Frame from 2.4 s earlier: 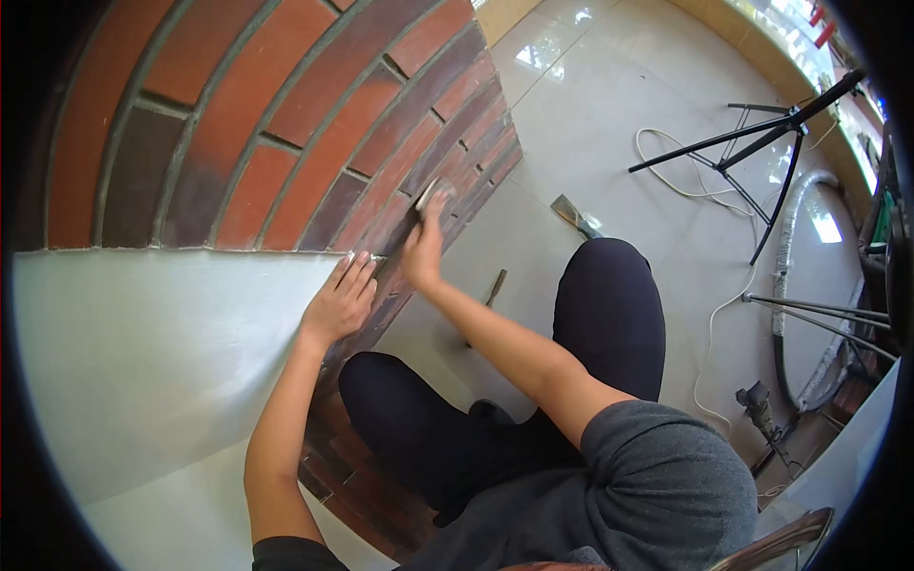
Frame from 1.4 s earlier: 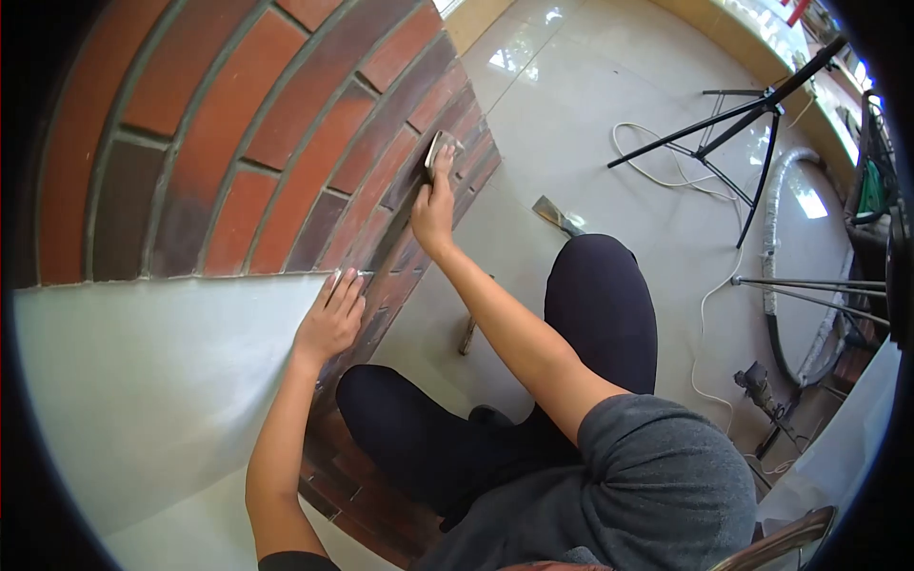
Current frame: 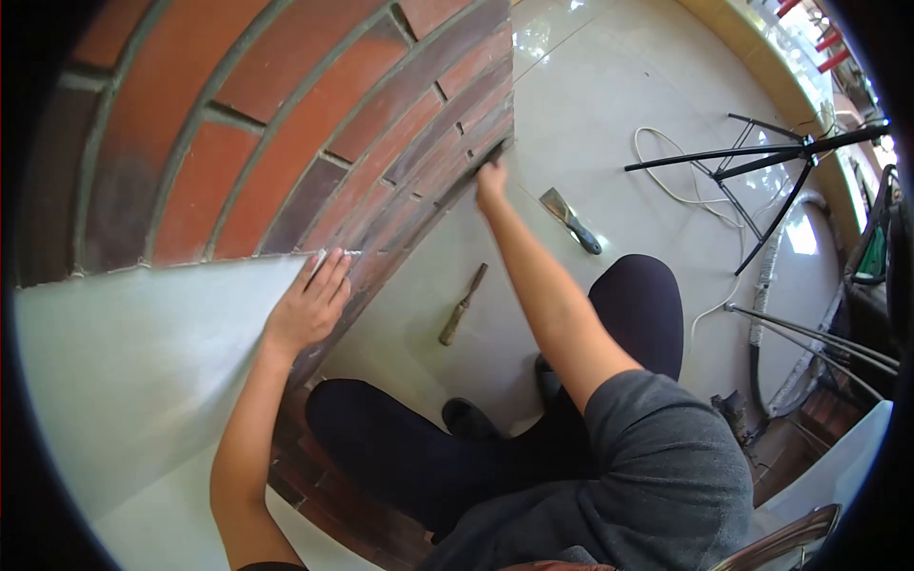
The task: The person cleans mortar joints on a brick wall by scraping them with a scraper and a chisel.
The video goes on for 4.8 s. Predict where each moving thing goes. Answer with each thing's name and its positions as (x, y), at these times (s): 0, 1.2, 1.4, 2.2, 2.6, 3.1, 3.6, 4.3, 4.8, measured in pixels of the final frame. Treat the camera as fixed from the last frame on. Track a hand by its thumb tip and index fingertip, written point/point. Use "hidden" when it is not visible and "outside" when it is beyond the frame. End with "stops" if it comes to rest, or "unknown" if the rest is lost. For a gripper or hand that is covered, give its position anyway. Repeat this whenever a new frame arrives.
brownish sandpaper pad: (496, 151) (343, 398) (345, 422) (367, 379) (412, 297) (418, 294) (408, 296) stops
narrow wooden-handled chisel: (463, 304) (463, 304) (463, 304) (463, 304) (463, 304) (463, 304) (452, 321) (380, 353) (363, 367)
left hand: (342, 299)/(341, 281) (332, 300)/(332, 282) (288, 361)/(286, 344) (331, 484)/(312, 469) (389, 411)/(370, 402) (419, 445)/(404, 430) (375, 440)/(365, 419) (391, 453)/(382, 432) (423, 466)/(409, 443)
right hand: (484, 167)/(486, 150) (357, 398)/(364, 397) (347, 418)/(349, 421) (376, 371)/(382, 366) (415, 289)/(420, 281) (418, 280)/(420, 268) (480, 317)/(464, 303) (407, 341)/(406, 330) (380, 341)/(386, 328)

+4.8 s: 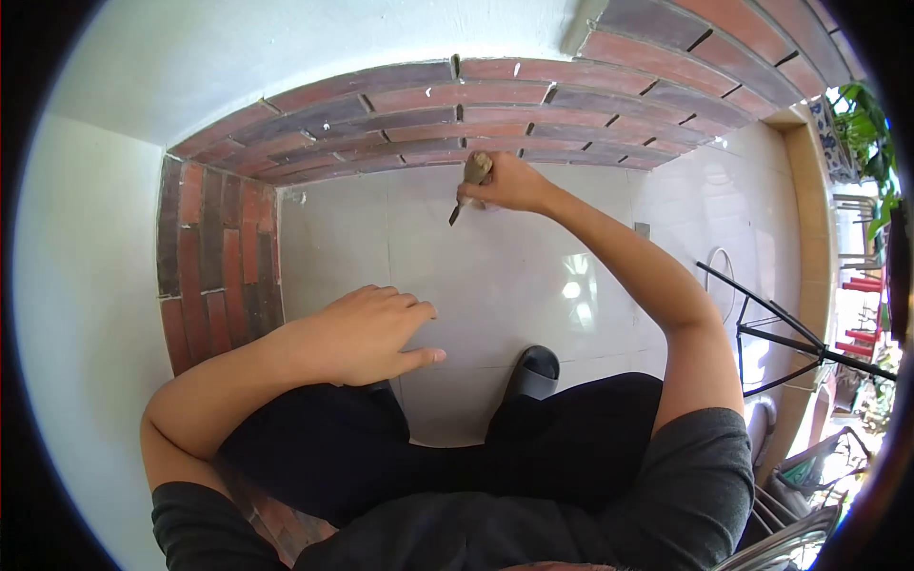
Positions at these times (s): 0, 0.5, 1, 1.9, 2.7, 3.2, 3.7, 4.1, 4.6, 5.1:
narrow wooden-handled chisel: (470, 186) (463, 208) (517, 251) (467, 247) stops
wide metal scraper with dark handle: (641, 231) (641, 231) (641, 231) (540, 190) (437, 137) (428, 125) (425, 135) (434, 124) stops
left hand: (438, 358)/(422, 318) (434, 377)/(420, 333) (436, 409)/(442, 354) (414, 348)/(406, 301) (427, 198)/(404, 187) (467, 147)/(460, 149) (460, 159)/(456, 169) (461, 143)/(459, 157) stops
right hand: (467, 190)/(478, 187) (482, 193)/(486, 202) (539, 267)/(543, 250) (554, 213)/(569, 201) (444, 137)/(447, 167) (436, 131)/(434, 151) (436, 139)/(430, 177) (441, 131)/(433, 171) stops

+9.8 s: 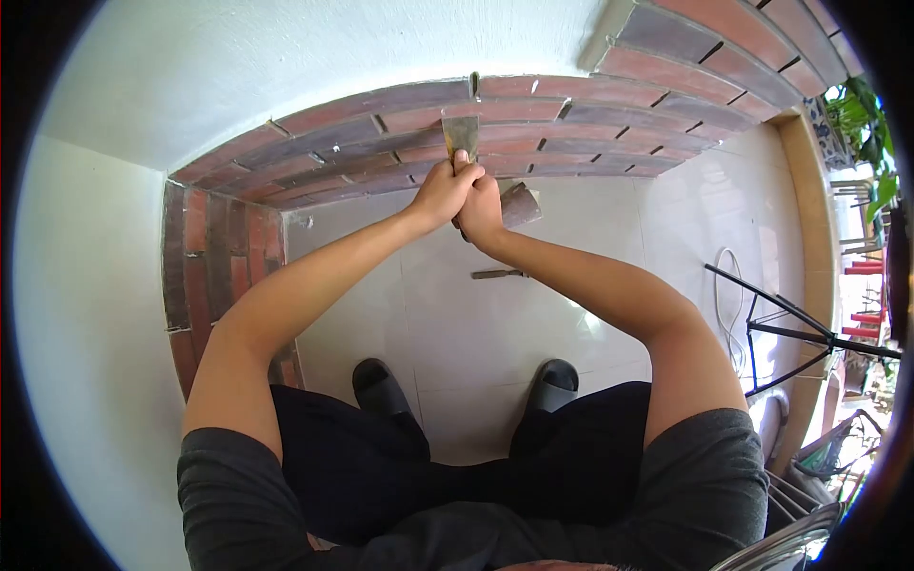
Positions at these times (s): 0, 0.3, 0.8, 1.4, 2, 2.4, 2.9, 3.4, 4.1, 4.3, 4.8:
wide metal scraper with dark handle: (461, 144) (461, 144) (464, 144) (464, 142) (465, 142) (463, 141) (461, 137) (479, 134) (510, 120) stops
left hand: (478, 168)/(475, 186) (477, 164)/(472, 184) (480, 164)/(476, 185) (481, 164)/(479, 183) (481, 166)/(477, 182) (481, 159)/(477, 175) (478, 159)/(475, 177) (500, 159)/(492, 176) (528, 144)/(513, 164) stops
right hand: (459, 156)/(450, 192) (458, 156)/(451, 192) (459, 156)/(450, 188) (461, 157)/(455, 194) (462, 153)/(456, 191) (459, 152)/(453, 184) (460, 148)/(454, 185) (479, 147)/(468, 187) (514, 130)/(498, 169) stops

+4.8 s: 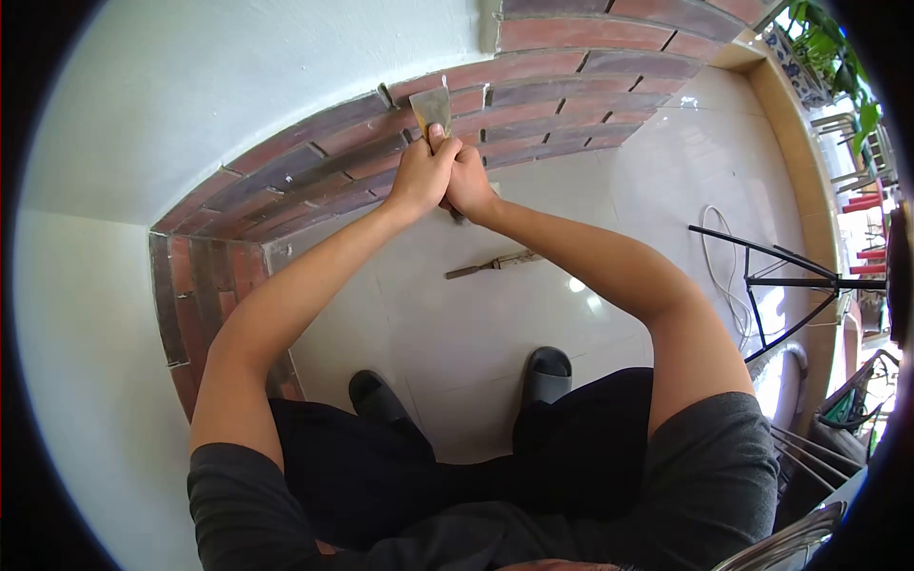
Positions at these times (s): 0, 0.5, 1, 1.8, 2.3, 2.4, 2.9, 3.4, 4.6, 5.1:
wide metal scraper with dark handle: (434, 118) (436, 121) (449, 150) (438, 136) (435, 134) (436, 135) (436, 130) (435, 128) stops
left hand: (454, 138)/(448, 162) (455, 142)/(452, 168) (446, 139)/(467, 156) (461, 158)/(465, 167) (457, 158)/(462, 169) (457, 160)/(464, 170) (460, 151)/(459, 161) stops
right hand: (434, 128)/(431, 168) (434, 132)/(435, 170) (434, 195)/(443, 200) (429, 168)/(430, 184) (431, 170)/(432, 192) (431, 171)/(432, 193) (429, 159)/(432, 187) stops

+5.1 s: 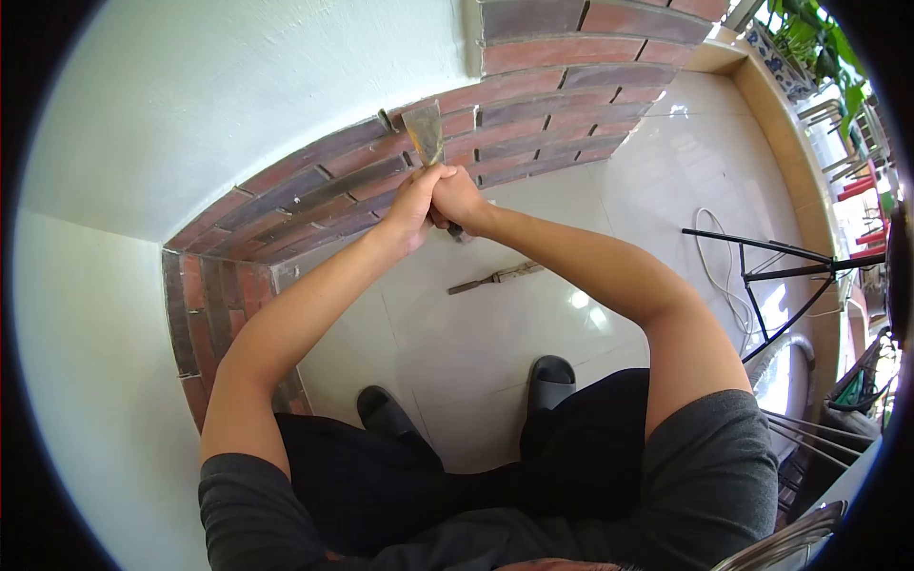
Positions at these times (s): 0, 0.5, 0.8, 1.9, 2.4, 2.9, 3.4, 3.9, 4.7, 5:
wide metal scraper with dark handle: (427, 144) (428, 142) (430, 141) (432, 146) (430, 129) (437, 154) (431, 142) (432, 153) (442, 160) (440, 158)
left hand: (451, 167)/(452, 179) (450, 165)/(451, 177) (452, 163)/(453, 177) (454, 170)/(454, 183) (452, 153)/(453, 166) (458, 176)/(461, 191) (455, 162)/(456, 175) (452, 176)/(469, 189) (461, 180)/(460, 195) (460, 184)/(460, 197)

